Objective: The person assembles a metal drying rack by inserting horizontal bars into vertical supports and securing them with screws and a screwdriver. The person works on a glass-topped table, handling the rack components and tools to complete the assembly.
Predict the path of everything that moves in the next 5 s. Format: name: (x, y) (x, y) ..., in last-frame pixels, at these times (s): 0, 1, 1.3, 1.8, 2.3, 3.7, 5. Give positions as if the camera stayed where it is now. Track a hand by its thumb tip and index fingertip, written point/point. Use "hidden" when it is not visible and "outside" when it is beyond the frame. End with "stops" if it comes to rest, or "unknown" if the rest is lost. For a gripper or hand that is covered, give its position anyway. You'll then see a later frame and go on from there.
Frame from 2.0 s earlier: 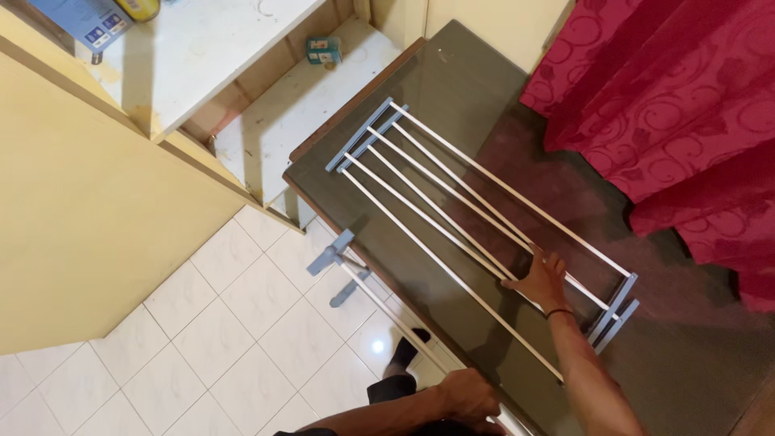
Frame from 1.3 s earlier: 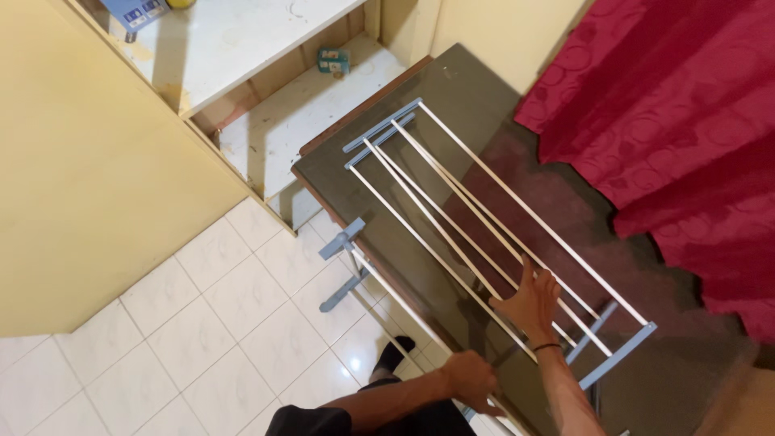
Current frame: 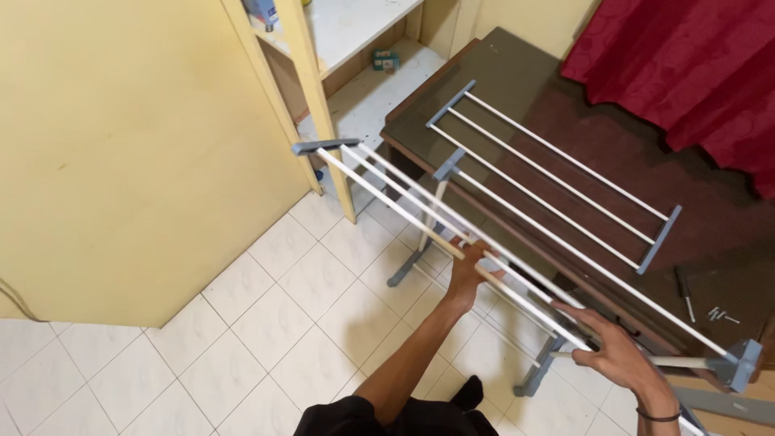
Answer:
long three-bar rack panel with blue ends: (484, 257) (516, 337) (493, 340) (502, 344) (523, 344) (524, 342) (522, 322)
left hand: (495, 252)/(492, 247) (472, 299)/(480, 309) (473, 317)/(476, 322) (471, 312)/(478, 316) (496, 304)/(501, 315) (503, 306)/(507, 318) (488, 288)/(492, 299)
right hand: (577, 359)/(557, 307) (542, 300)/(535, 290) (548, 327)/(550, 318) (541, 379)/(557, 370) (545, 372)/(546, 366) (552, 371)/(556, 364) (748, 406)/(726, 387)

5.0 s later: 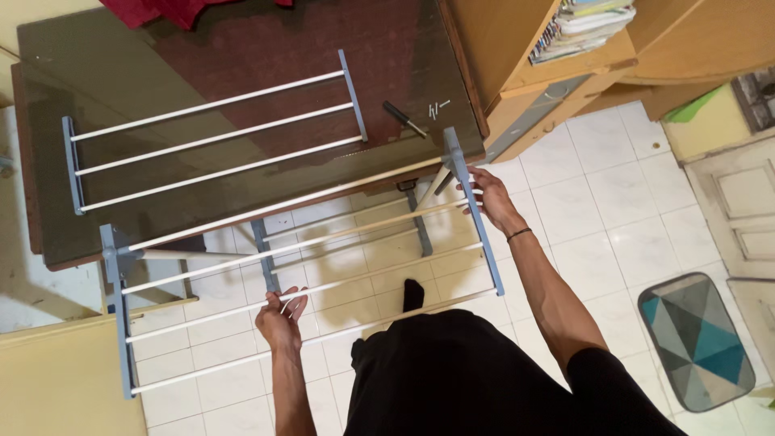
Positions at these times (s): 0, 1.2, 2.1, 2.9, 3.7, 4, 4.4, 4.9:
long three-bar rack panel with blue ends: (312, 289) (317, 297) (303, 286) (312, 284) (320, 279) (322, 277) (330, 268) (326, 262)
small silver screw: (444, 103) (444, 103) (444, 103) (444, 103) (444, 103) (444, 103) (455, 114) (470, 131)
left hand: (268, 291)/(283, 291) (292, 296)/(302, 292) (264, 288)/(261, 288) (263, 291)/(260, 290) (436, 210)/(423, 204) (412, 216)/(433, 203) (431, 208)/(433, 203) (444, 172)/(443, 165)
right hand: (479, 174)/(465, 168) (312, 266)/(306, 251) (450, 200)/(459, 153) (459, 174)/(454, 196) (460, 174)/(448, 187) (471, 158)/(460, 174) (449, 124)/(444, 112) (476, 128)/(471, 126)

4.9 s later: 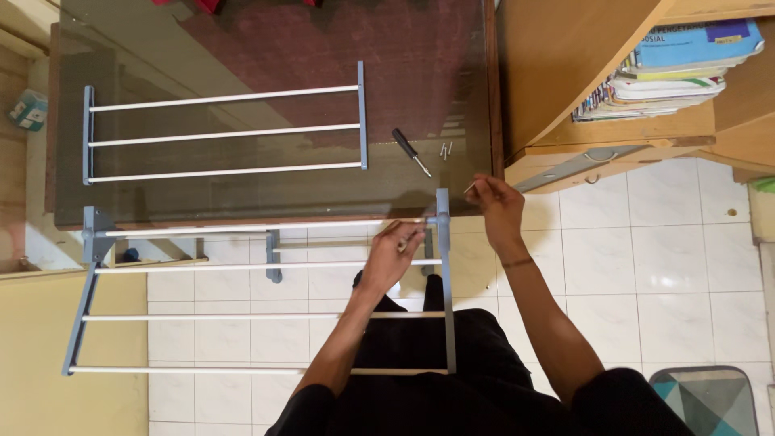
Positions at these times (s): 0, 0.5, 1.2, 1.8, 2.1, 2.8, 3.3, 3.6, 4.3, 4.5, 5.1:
long three-bar rack panel with blue ends: (266, 316) (334, 330) (315, 336) (316, 304) (319, 305) (329, 302) (292, 322) (300, 312) (320, 312) (331, 312) (329, 316)
small silver screw: (469, 190) (455, 229) (476, 255) (462, 253) (463, 253) (472, 246) (451, 244) (450, 253) (444, 256) stops
left hand: (421, 238)/(424, 227) (425, 249)/(424, 238) (422, 280)/(426, 273) (422, 263)/(428, 258) (420, 271)/(428, 264) (421, 287)/(430, 284) (445, 282)/(442, 275) (444, 264)/(442, 247) (435, 263)/(430, 266) (435, 262)/(430, 265) (438, 269)/(437, 266)
right hand: (479, 185)/(476, 180) (467, 229)/(459, 222) (483, 242)/(471, 239) (473, 256)/(467, 250) (478, 252)/(470, 252) (484, 245)/(475, 245) (458, 244)/(455, 243) (462, 245)/(459, 247) (450, 260)/(447, 242) (450, 248)/(445, 240) (450, 255)/(449, 246)

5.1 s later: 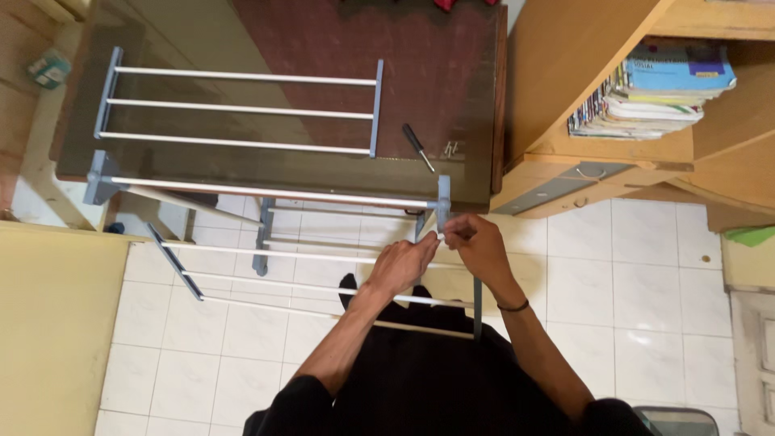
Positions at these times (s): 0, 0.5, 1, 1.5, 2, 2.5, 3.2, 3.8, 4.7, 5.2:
long three-bar rack panel with blue ends: (327, 286) (328, 290) (346, 293) (360, 298) (360, 288) (364, 284) (365, 275) (362, 272) (345, 275) (350, 296)
small silver screw: (441, 236) (448, 243) (460, 260) (454, 259) (451, 250) (448, 249) (443, 238) (442, 240) (429, 250) (438, 269)
left hand: (436, 252)/(434, 251) (437, 254)/(439, 242) (451, 270)/(450, 269) (448, 265)/(449, 263) (443, 255)/(445, 251) (441, 254)/(445, 250) (435, 240)/(436, 238) (435, 237)/(434, 240) (419, 251)/(421, 254) (430, 268)/(431, 271)
right hand: (448, 241)/(448, 233) (464, 229)/(452, 233) (467, 252)/(460, 253) (464, 254)/(457, 244) (461, 255)/(458, 247) (456, 252)/(452, 253) (454, 241)/(450, 230) (455, 241)/(448, 227) (454, 197)/(458, 190) (462, 239)/(460, 233)

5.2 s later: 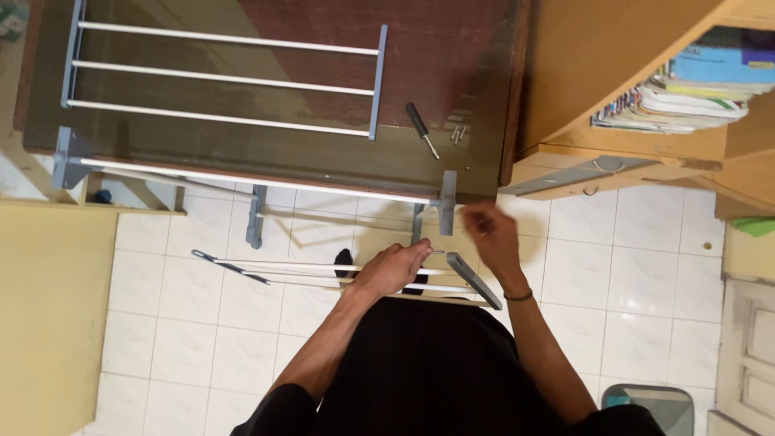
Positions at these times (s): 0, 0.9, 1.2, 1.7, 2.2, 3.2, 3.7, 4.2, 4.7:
long three-bar rack panel with blue ends: (345, 279) (364, 299) (355, 294) (312, 299) (276, 296) (281, 285) (284, 287) (280, 283) (277, 279)
small silver screw: (437, 252) hidden hidden hidden hidden (457, 226) stops
left hand: (428, 251)/(430, 253) (450, 264)/(451, 269) (444, 278)/(450, 264) (406, 264)/(441, 249) (397, 270)/(433, 259) (398, 251)/(426, 247) (403, 246)/(425, 244) stops
right hand: (465, 220)/(463, 213) (484, 262)/(479, 260) (482, 239)/(478, 235) (461, 236)/(450, 232) (451, 249)/(443, 247) (469, 232)/(468, 222) (462, 229)/(460, 220) (460, 224)/(455, 226) (457, 225)/(452, 226)

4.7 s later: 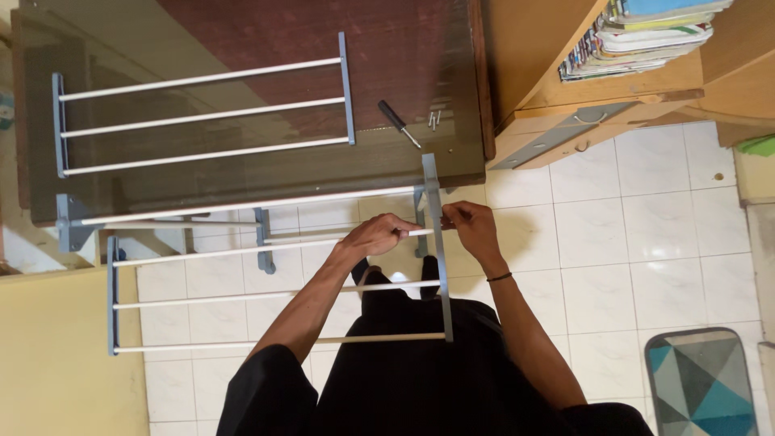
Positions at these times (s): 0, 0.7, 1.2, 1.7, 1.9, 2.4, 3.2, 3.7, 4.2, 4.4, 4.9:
long three-bar rack panel with blue ends: (279, 294) (247, 299) (243, 298) (238, 299) (239, 294) (248, 299) (254, 293) (264, 297) (280, 291) (291, 289) (291, 287)
left hand: (400, 237)/(422, 232) (404, 236)/(423, 232) (406, 234)/(425, 232) (405, 235)/(423, 233) (405, 236)/(422, 233) (400, 235)/(418, 230) (391, 234)/(417, 228) (391, 244)/(414, 236) (398, 243)/(411, 237) (404, 240)/(413, 233) (381, 190)/(382, 182)
right hand: (447, 209)/(442, 212) (451, 208)/(448, 218) (455, 211)/(449, 209) (449, 211)/(446, 213) (446, 204)/(443, 222) (447, 213)/(441, 209) (457, 188)/(452, 185) (439, 139)/(442, 134) (434, 134)/(440, 132) (433, 134)/(440, 135) (436, 143)/(437, 141)

